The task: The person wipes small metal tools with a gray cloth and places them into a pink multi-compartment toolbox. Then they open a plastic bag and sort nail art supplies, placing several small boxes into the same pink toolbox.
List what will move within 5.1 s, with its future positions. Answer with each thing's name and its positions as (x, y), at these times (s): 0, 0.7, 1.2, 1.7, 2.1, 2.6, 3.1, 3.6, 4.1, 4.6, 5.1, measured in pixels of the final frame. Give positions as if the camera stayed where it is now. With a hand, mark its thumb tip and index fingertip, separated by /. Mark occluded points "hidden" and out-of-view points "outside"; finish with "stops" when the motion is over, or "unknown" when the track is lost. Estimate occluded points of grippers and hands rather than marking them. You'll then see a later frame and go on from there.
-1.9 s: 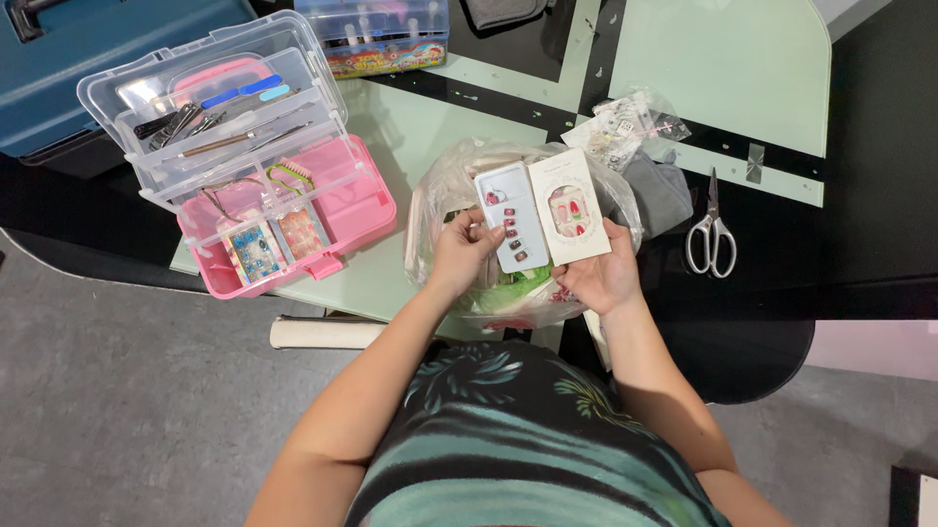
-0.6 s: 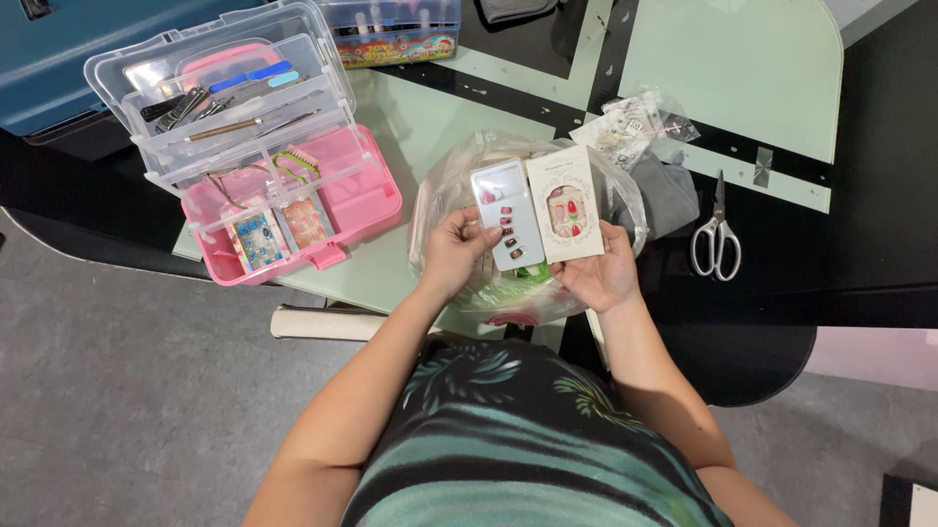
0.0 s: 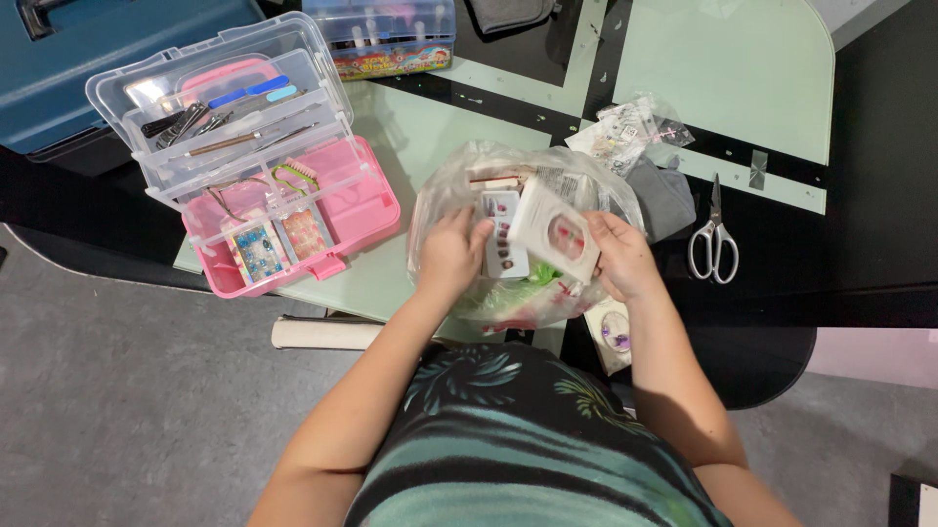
white press-on nail box with oval window and red nails: (557, 231) (526, 207) (513, 212) (479, 231) (479, 232) (475, 231) (480, 249) (478, 251) (482, 245) (407, 195) (382, 271)
left hand: (491, 221)/(475, 206) (488, 225)/(503, 210) (486, 223)/(487, 190) (447, 197)/(446, 181) (453, 201)/(445, 185) (461, 208)/(446, 190) (510, 295)/(511, 201) (511, 286)/(498, 223) (509, 285)/(499, 227) (388, 179)/(350, 140) (361, 252)/(356, 248)
right hand: (596, 218)/(576, 217) (566, 182)/(565, 160) (542, 177)/(538, 161) (507, 188)/(511, 177) (509, 183)/(510, 173) (495, 207)/(499, 186) (503, 233)/(509, 230) (516, 243)/(506, 235) (509, 235)/(492, 217) (460, 209)/(450, 182) (419, 302)/(394, 272)

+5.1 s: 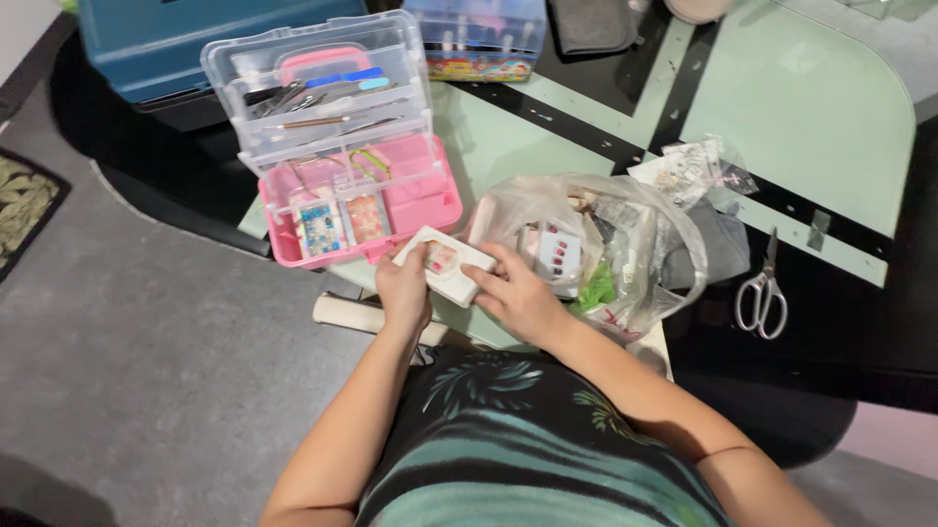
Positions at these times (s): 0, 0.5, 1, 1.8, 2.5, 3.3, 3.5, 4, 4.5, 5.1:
white press-on nail box with oval window and red nails: (444, 265) (420, 207) (423, 189) stops
translucent plastic bag of nail supplies: (586, 259) (586, 259) (586, 259) (583, 257) (605, 243) (609, 243) (596, 251) stops
white pouch of colorful press-on nails with blue file: hidden hidden hidden hidden hidden (609, 208) (595, 233) (604, 220) (615, 212) (613, 206)
left hand: (421, 244)/(414, 240) (390, 265)/(358, 228) (395, 283)/(365, 227) (580, 315)/(612, 276) (574, 304)/(571, 272) (561, 232)/(555, 247) (552, 226)/(563, 242) (579, 252)/(578, 250) (562, 244)/(570, 245) (556, 238)/(555, 236)
right hand: (478, 300)/(462, 268) (446, 231)/(432, 205) (444, 208)/(434, 209) (636, 234)/(630, 219) (639, 212)/(650, 176) (647, 247)/(639, 238) (658, 266)/(643, 259) (692, 226)/(706, 209) (656, 216)/(693, 181) (658, 205)/(686, 182)

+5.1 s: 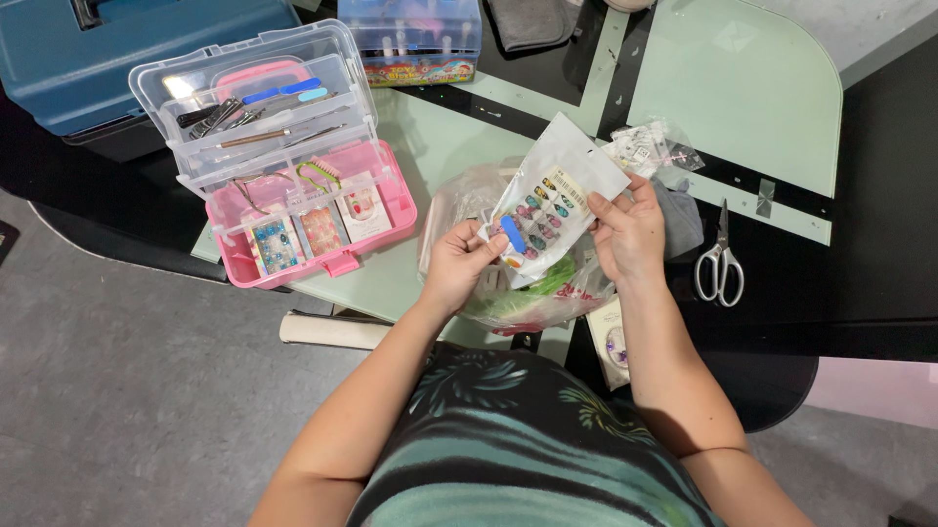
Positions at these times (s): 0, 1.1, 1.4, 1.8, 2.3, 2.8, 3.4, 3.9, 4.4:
white pouch of colorful press-on nails with blue file: (553, 202) (553, 200) (551, 199) (555, 200) (520, 223) (495, 234) (424, 249) (354, 241) (299, 237)
left hand: (500, 238)/(500, 236) (485, 242)/(505, 237) (484, 245)/(506, 237) (478, 248)/(499, 230) (494, 220)/(499, 204) (458, 212)/(468, 215) (361, 226)/(395, 229) (284, 264)/(288, 261) (298, 279)/(282, 266)
right hand: (595, 198)/(620, 173) (599, 189)/(620, 166) (598, 189)/(620, 166) (602, 186)/(625, 156) (545, 214)/(543, 181) (538, 188)/(516, 197) (446, 193)/(435, 208) (399, 240)/(386, 227) (357, 228)/(333, 228)

